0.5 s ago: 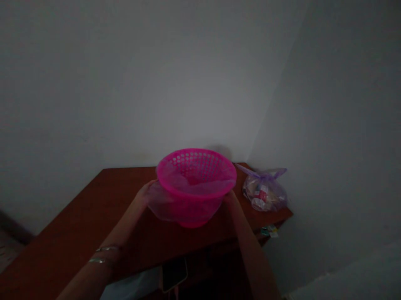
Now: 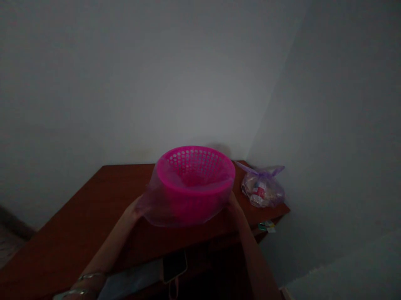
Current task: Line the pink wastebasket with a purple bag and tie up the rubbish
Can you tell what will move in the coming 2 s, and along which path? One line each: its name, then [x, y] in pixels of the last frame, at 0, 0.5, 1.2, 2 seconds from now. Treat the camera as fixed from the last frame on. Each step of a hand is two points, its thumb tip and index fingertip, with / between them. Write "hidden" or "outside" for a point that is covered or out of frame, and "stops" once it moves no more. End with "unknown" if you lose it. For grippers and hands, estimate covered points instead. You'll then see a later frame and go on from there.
empty purple plastic bag: [187, 202] [187, 199] [195, 185] [198, 154]
right hand: [220, 190]/[219, 189] [226, 204]/[232, 190] [227, 196]/[230, 194] [242, 148]/[244, 151]

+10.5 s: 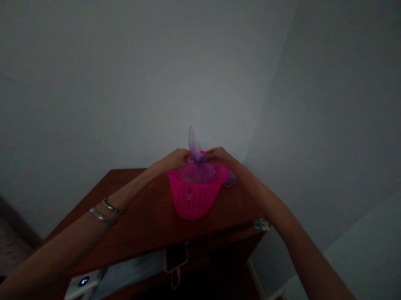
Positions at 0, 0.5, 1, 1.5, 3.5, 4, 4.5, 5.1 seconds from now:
purple plastic bag of rubbish: [197, 171] [198, 171] [193, 164] [195, 173] [194, 184] [194, 189] [195, 188] [197, 182]
left hand: [188, 164]/[188, 163] [188, 159]/[190, 157] [175, 136]/[171, 147] [140, 156]/[146, 144] [167, 186]/[164, 183] unknown
right hand: [205, 158]/[205, 156] [213, 149]/[214, 146] [214, 164]/[212, 164] [238, 169]/[238, 175] [216, 185]/[216, 186] [226, 193]/[226, 194] [228, 199]/[234, 188] [234, 174]/[238, 174]

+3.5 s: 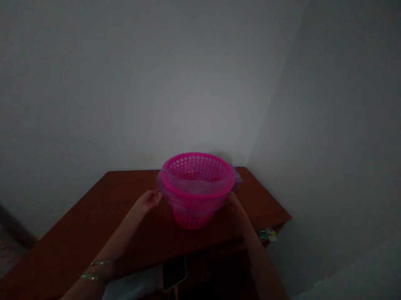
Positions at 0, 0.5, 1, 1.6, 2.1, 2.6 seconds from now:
purple plastic bag of rubbish: [195, 189] [195, 195] [197, 192] [198, 189] [198, 172] [197, 168]
right hand: [219, 190]/[219, 191] [230, 200]/[230, 201] [232, 206]/[238, 194] [241, 182]/[245, 181] [239, 162]/[240, 164] [239, 158]/[242, 159]

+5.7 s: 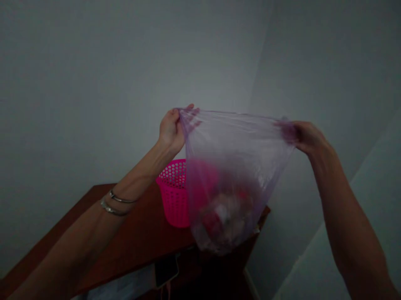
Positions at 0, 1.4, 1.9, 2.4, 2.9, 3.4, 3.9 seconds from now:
purple plastic bag of rubbish: [229, 185] [181, 201] [180, 211] [181, 212] [182, 213] [181, 214] [180, 220]
left hand: [179, 104]/[182, 105] [170, 137]/[170, 134] [202, 150]/[205, 147] unknown
right hand: [283, 121]/[282, 131] [216, 149]/[217, 149] unknown

